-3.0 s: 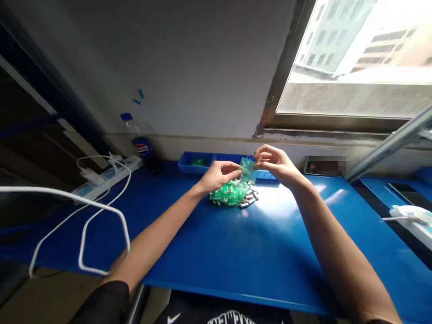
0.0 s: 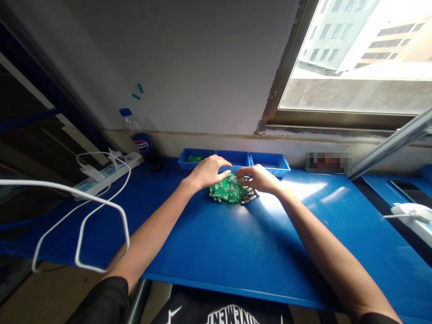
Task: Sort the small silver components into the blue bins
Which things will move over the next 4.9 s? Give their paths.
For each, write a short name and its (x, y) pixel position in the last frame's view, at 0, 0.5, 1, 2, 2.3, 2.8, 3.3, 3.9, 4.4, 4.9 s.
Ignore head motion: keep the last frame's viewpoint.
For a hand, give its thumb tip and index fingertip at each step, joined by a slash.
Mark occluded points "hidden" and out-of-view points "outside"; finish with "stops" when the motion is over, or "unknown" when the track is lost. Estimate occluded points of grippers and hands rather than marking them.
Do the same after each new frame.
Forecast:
small green plastic bag: hidden hidden hidden (232, 169) (238, 168) (234, 166) (213, 159) hidden hidden hidden
left hand: (229, 172)/(232, 167) (238, 181)/(244, 173) (234, 167)/(233, 165) (229, 165)/(231, 161) (239, 168)/(240, 165) (231, 166)/(231, 165) (218, 161)/(218, 157) (222, 167)/(224, 165) (230, 188)/(233, 183) (230, 198)/(235, 181)
right hand: (242, 182)/(234, 178) (245, 173)/(240, 173) (240, 169)/(239, 164) (238, 170)/(233, 169) (243, 164)/(240, 162) (239, 164)/(238, 163) (235, 175)/(233, 174) (235, 182)/(232, 179) (233, 190)/(238, 183) (239, 188)/(245, 183)

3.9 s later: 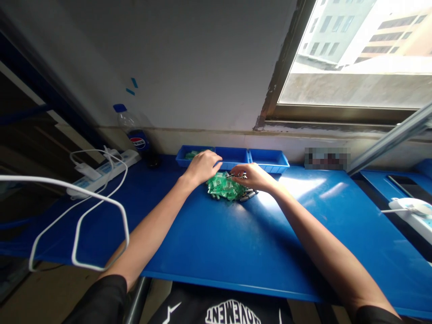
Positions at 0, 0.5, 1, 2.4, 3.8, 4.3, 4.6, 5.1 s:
small green plastic bag: hidden hidden hidden hidden (239, 167) (220, 154) (209, 156) hidden
left hand: (221, 164)/(222, 162) (229, 185)/(232, 180) (229, 195)/(234, 178) (242, 174)/(242, 169) (237, 173)/(237, 166) (219, 156)/(218, 156) (209, 160)/(211, 154) (210, 162)/(208, 162)
right hand: (234, 179)/(231, 176) (232, 187)/(237, 179) (238, 185)/(244, 180) (246, 164)/(248, 161) (244, 173)/(241, 159) (239, 170)/(240, 164) (238, 172)/(237, 167) (237, 173)/(235, 169)

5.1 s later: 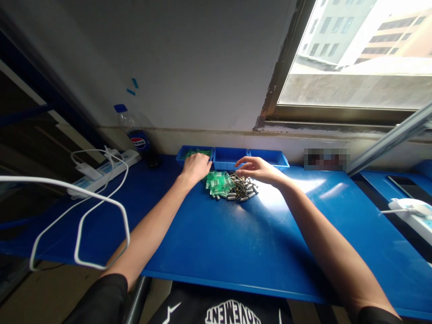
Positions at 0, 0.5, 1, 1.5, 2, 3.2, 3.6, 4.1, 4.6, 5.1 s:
small green plastic bag: hidden hidden (223, 178) (231, 168) (208, 158) hidden hidden hidden hidden hidden
small green plastic bag: hidden hidden hidden hidden hidden (224, 180) (227, 163) (232, 166) (210, 155) hidden
left hand: (211, 163)/(209, 162) (222, 183)/(221, 175) (221, 179)/(227, 170) (233, 167)/(234, 156) (206, 157)/(211, 156) (219, 178)/(225, 176) (223, 161)/(226, 161) (234, 171)/(232, 167) (209, 163)/(213, 158) (218, 164)/(213, 160)
right hand: (237, 174)/(236, 170) (233, 180)/(232, 178) (233, 178)/(232, 177) (234, 169)/(234, 169) (231, 169)/(231, 169) (233, 168)/(233, 168) (233, 168)/(234, 160) (232, 172)/(233, 172) stops

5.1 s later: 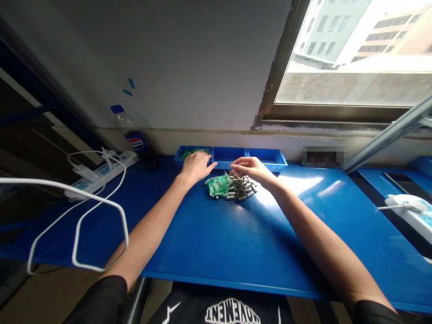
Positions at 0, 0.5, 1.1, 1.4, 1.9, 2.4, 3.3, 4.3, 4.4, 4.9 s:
small green plastic bag: hidden (219, 184) (220, 179) (226, 168) (218, 155) (209, 153) hidden hidden hidden hidden
small green plastic bag: hidden hidden hidden hidden hidden hidden (223, 183) (231, 168) stops
left hand: (216, 163)/(211, 160) (224, 180)/(225, 173) (222, 181)/(227, 170) (230, 171)/(225, 163) (216, 155)/(218, 155) (204, 161)/(213, 156) (223, 186)/(226, 178) (232, 174)/(230, 166) (233, 175)/(230, 167) (232, 176)/(230, 170)
right hand: (231, 166)/(231, 169) (232, 165)/(233, 168) (233, 165)/(233, 167) (232, 169)/(231, 171) (232, 165)/(234, 167) (232, 167)/(232, 168) (233, 166)/(235, 167) (234, 175)/(236, 174) stops

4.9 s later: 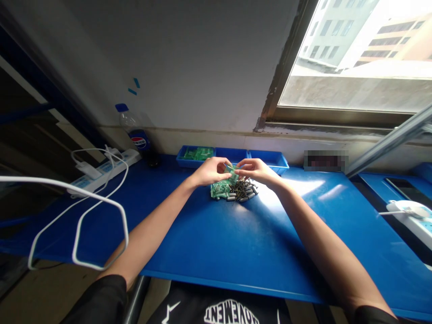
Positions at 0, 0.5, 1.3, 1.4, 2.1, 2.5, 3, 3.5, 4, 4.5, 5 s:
small green plastic bag: (232, 172) (206, 154) hidden hidden hidden hidden hidden hidden hidden hidden hidden
small green plastic bag: (220, 190) (220, 190) (221, 190) (220, 190) (225, 173) (222, 162) (204, 155) (205, 154) hidden hidden hidden
small silver cylinder: hidden hidden hidden hidden hidden hidden (207, 183) (207, 183) (211, 181) (215, 180) (226, 170)
left hand: (233, 177)/(232, 172) (202, 147)/(208, 144) (222, 199)/(223, 185) (222, 199)/(224, 185) (229, 180)/(225, 169) (221, 162)/(222, 158) (201, 155)/(198, 154) (197, 154)/(194, 153) (216, 177)/(220, 176) (210, 182)/(216, 180) (227, 170)/(227, 167)
right hand: (234, 174)/(236, 172) (238, 165)/(239, 165) (237, 166)/(238, 167) (236, 167)/(238, 168) (230, 179)/(232, 181) (230, 168)/(230, 169) (233, 165)/(234, 167) (237, 163)/(237, 165) (239, 166)/(239, 168) (243, 170)/(242, 169) (238, 176)/(237, 172)

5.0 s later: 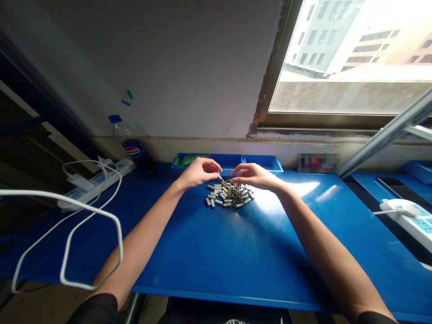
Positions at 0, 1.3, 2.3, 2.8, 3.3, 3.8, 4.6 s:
small silver cylinder: hidden (216, 186) (228, 177) (233, 168) hidden hidden hidden
small silver cylinder: hidden hidden hidden hidden hidden (219, 184) (226, 177)
left hand: (221, 176)/(222, 173) (209, 190)/(212, 189) (231, 181)/(227, 172) (219, 187)/(222, 186) (217, 189)/(222, 186) (221, 187)/(220, 183) (230, 180)/(224, 166)
right hand: (233, 182)/(232, 178) (239, 165)/(240, 164) (232, 177)/(229, 175) (236, 166)/(235, 163) (236, 169)/(234, 167) (234, 170)/(233, 169) (229, 177)/(228, 176)

